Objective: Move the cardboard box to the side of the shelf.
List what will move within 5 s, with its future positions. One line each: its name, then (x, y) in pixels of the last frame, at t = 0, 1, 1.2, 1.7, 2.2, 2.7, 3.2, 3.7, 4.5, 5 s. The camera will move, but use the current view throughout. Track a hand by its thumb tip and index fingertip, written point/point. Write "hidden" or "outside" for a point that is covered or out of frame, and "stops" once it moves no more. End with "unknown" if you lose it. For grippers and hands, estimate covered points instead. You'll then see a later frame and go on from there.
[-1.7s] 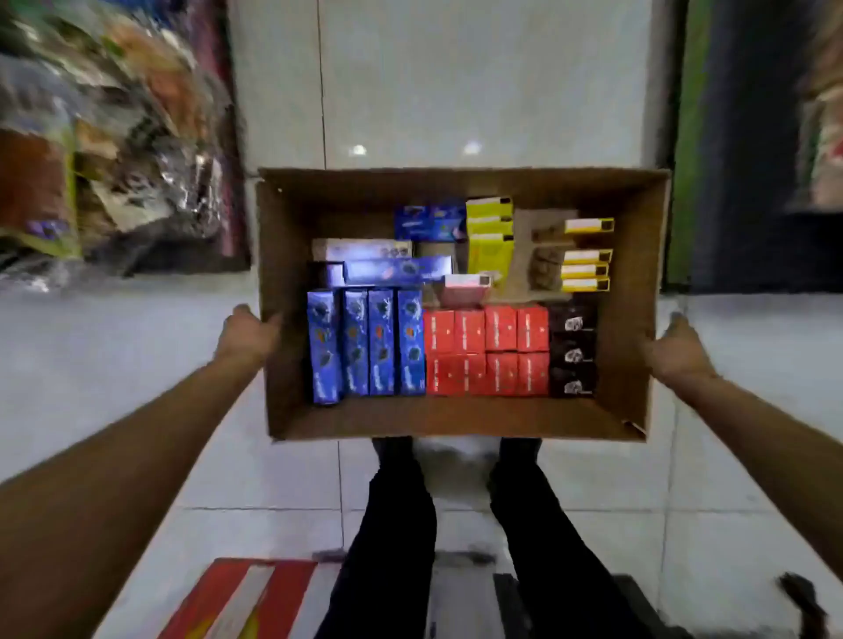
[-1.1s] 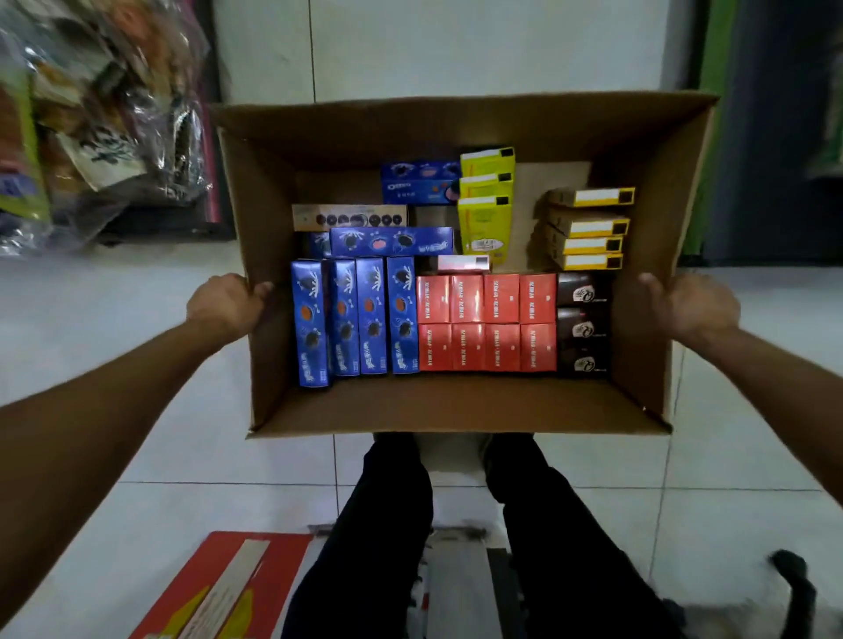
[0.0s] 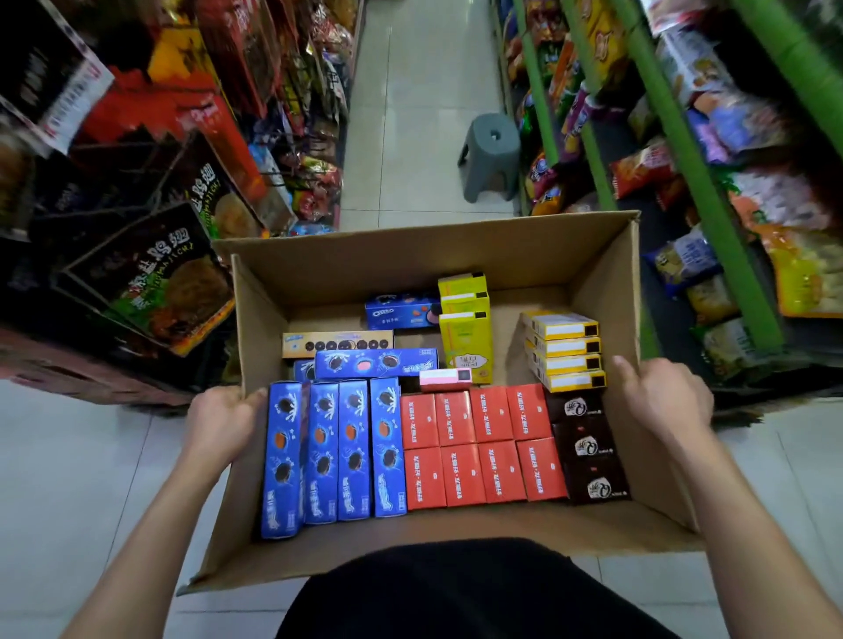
open cardboard box: (441, 402) (467, 175) (460, 128) (438, 21) outside outside outside outside outside outside
left hand: (262, 389)/(252, 418) (324, 160)/(317, 181) (329, 112)/(322, 132) (333, 3)/(328, 19) outside outside outside outside outside outside
right hand: (624, 356)/(647, 383) (595, 143)/(614, 169) (579, 99)/(595, 128) (538, 3)/(552, 29) outside outside outside outside outside outside

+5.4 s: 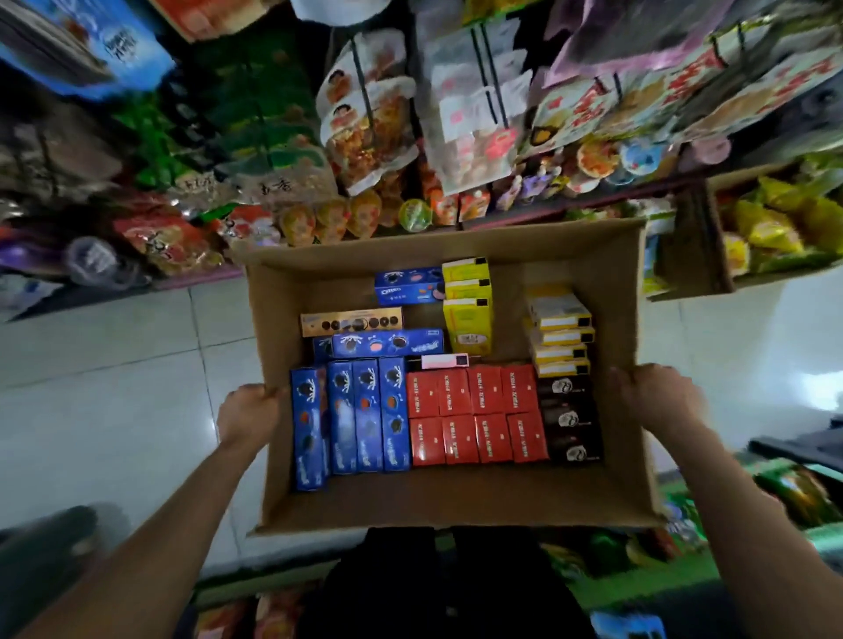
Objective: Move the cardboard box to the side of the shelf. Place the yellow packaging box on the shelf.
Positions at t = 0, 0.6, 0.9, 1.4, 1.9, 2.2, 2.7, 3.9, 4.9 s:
open cardboard box: (452, 379) (451, 325) (492, 302) (509, 311) (487, 305) (483, 306) (487, 301) stops
stack of lime-yellow snack boxes: (468, 304) (468, 304) (468, 304) (468, 304) (468, 304) (468, 304) (468, 304) (524, 263) (567, 263)
orange-yellow Pejoy box: (562, 368) (562, 368) (562, 368) (562, 368) (562, 368) (562, 368) (562, 368) (574, 262) (615, 252)
orange-yellow Pejoy box: (561, 352) (561, 352) (561, 352) (561, 352) (561, 352) (561, 352) (561, 352) (575, 258) (619, 245)
orange-yellow Pejoy box: (565, 336) (565, 336) (565, 336) (565, 336) (565, 336) (565, 336) (565, 336) (578, 253) (626, 239)
left hand: (276, 386)/(274, 414) (310, 356)/(313, 372) (364, 336)/(363, 348) (399, 346)/(401, 355) (381, 341)/(381, 352) (381, 338)/(382, 348) (393, 328)/(381, 325) (489, 276)/(483, 241) (521, 296)/(523, 262)
right hand: (613, 368)/(633, 386) (575, 314)/(593, 326) (592, 291)/(607, 301) (598, 297)/(614, 305) (579, 294)/(594, 303) (574, 292)/(588, 296) (569, 305)/(582, 293) (541, 290)/(558, 264) (552, 292)/(558, 263)

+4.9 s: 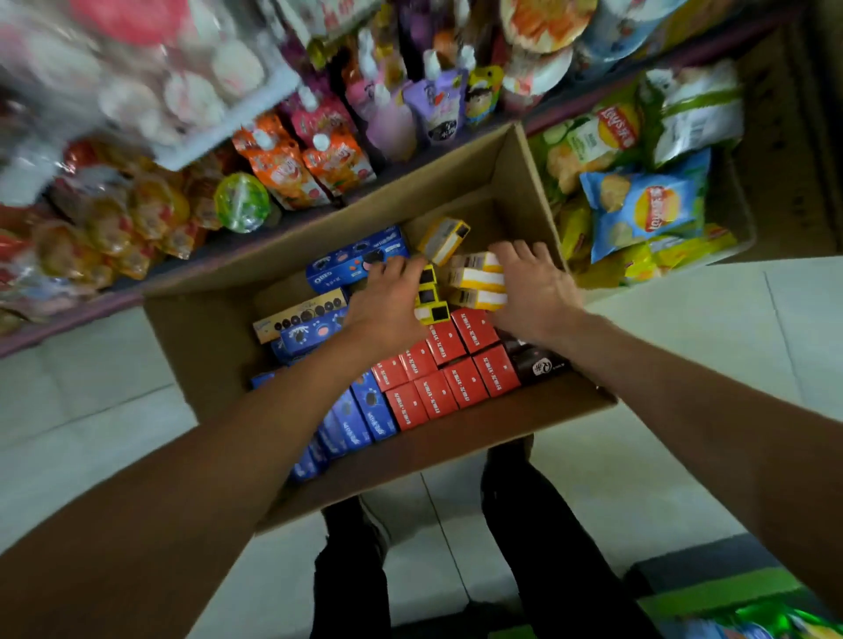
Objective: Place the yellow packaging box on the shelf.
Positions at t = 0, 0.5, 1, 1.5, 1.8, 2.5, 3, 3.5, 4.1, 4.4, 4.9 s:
left hand: (427, 325)/(424, 259) outside unknown

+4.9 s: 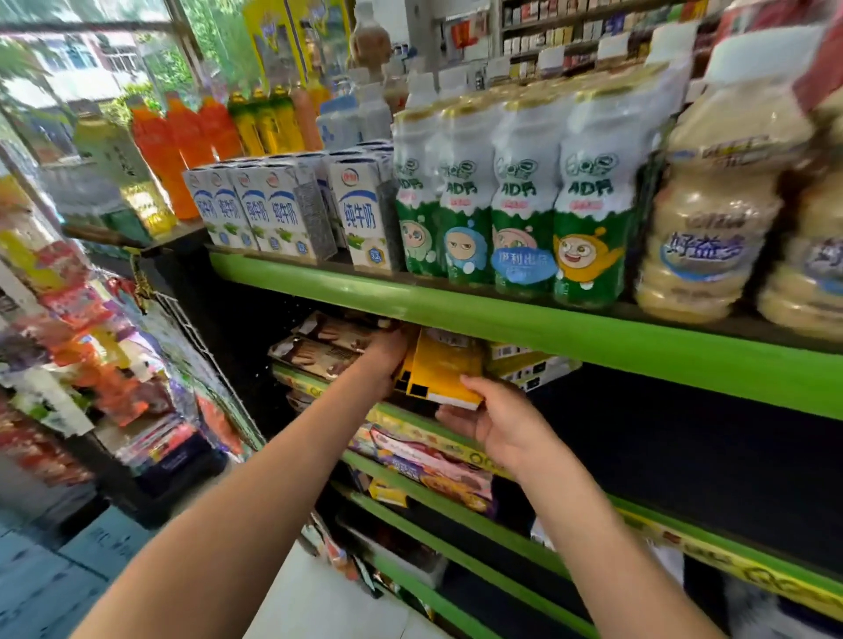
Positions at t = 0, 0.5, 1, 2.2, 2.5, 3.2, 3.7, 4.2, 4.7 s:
orange-yellow Pejoy box: (448, 365) (531, 381) (438, 373) (412, 360) (412, 360) (408, 369) stops
orange-yellow Pejoy box: (419, 379) (486, 393) (498, 368) stops
orange-yellow Pejoy box: (404, 378) (455, 391) (384, 384) stops
left hand: (420, 321)/(426, 331) (505, 336)/(510, 330) (418, 363)/(433, 354) (383, 382)/(406, 348) (390, 377)/(406, 348) (383, 366)/(404, 353) stops
right hand: (454, 381)/(450, 377) (539, 390)/(543, 383) (435, 406)/(424, 391) (411, 391)/(424, 373) (415, 391)/(421, 375) (415, 404)/(413, 394) stops

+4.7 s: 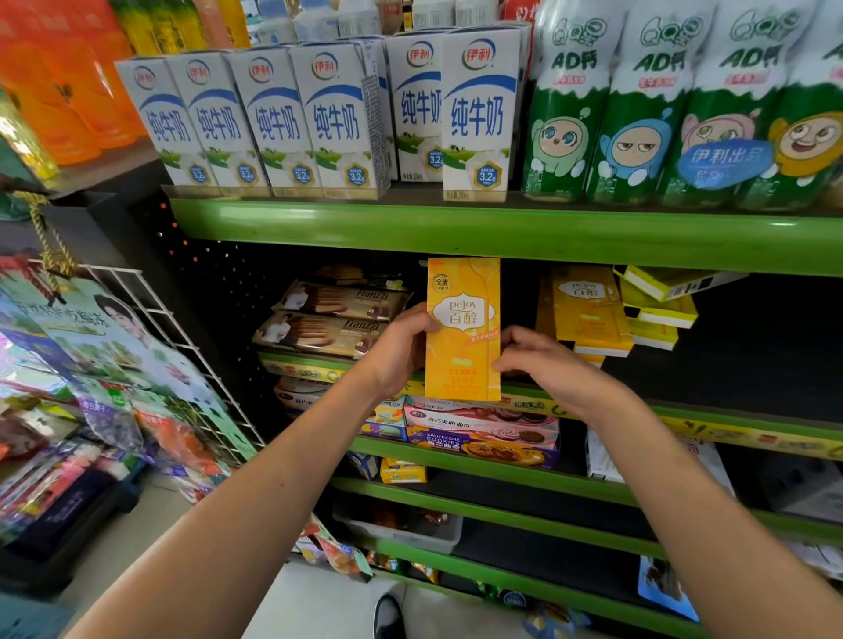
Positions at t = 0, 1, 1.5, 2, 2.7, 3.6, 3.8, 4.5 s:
orange-yellow Pejoy box: (464, 328) (463, 328) (464, 320) (458, 323) (434, 324) stops
orange-yellow Pejoy box: (589, 307) (589, 307) (589, 307) (589, 307) (589, 307) (586, 315) (577, 309) (575, 378)
orange-yellow Pejoy box: (556, 341) (556, 341) (556, 341) (556, 341) (556, 341) (556, 341) (567, 328) (510, 363)
left hand: (440, 328)/(459, 309) (440, 328)/(459, 308) (445, 313)/(452, 309) (469, 362)/(482, 340) (441, 364)/(440, 351) (534, 315)/(525, 311) (551, 307)/(552, 308) (468, 396)/(466, 364)
right hand: (488, 362)/(484, 354) (489, 363)/(483, 355) (490, 348)/(480, 342) (486, 344)/(481, 322) (516, 348)/(505, 321) (588, 324)/(618, 302) (576, 326)/(598, 303) (596, 382)/(598, 353)

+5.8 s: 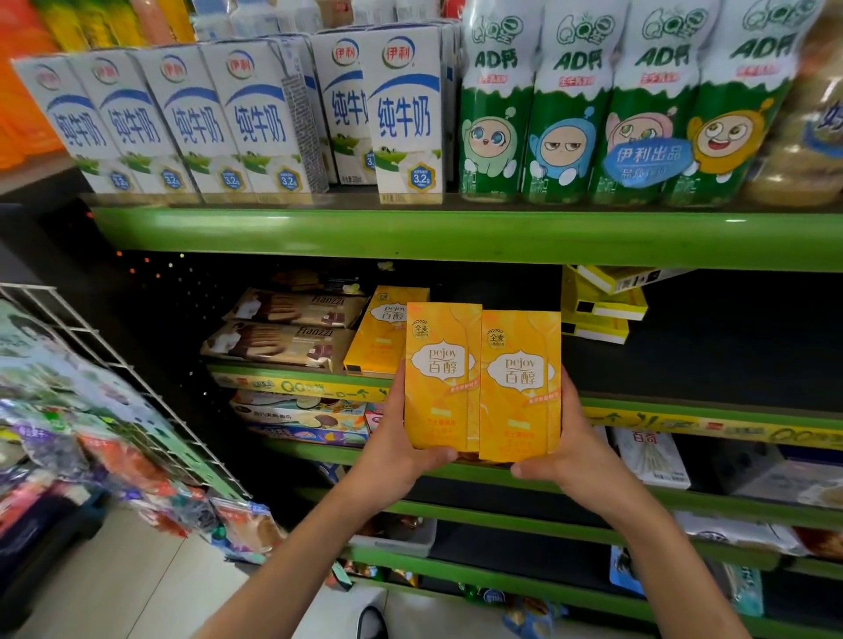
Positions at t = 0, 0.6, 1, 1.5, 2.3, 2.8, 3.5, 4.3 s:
orange-yellow Pejoy box: (520, 385) (532, 370) (535, 356) (539, 352) (540, 350) (539, 353) (539, 353) (559, 345)
orange-yellow Pejoy box: (443, 377) (451, 371) (454, 352) (460, 341) (458, 345) (457, 347) (459, 347) (465, 347)
left hand: (455, 452)/(412, 358) (473, 454)/(442, 389) (469, 437)/(442, 379) (472, 427)/(448, 372) (476, 427)/(453, 370) (476, 428)/(452, 367) (478, 429)/(450, 363) (469, 415)/(454, 371)
right hand: (505, 478)/(538, 359) (526, 472)/(528, 386) (525, 453)/(529, 374) (530, 445)/(533, 374) (529, 440)/(533, 376) (528, 442)/(531, 377) (527, 442)/(530, 382) (560, 407)/(545, 387)

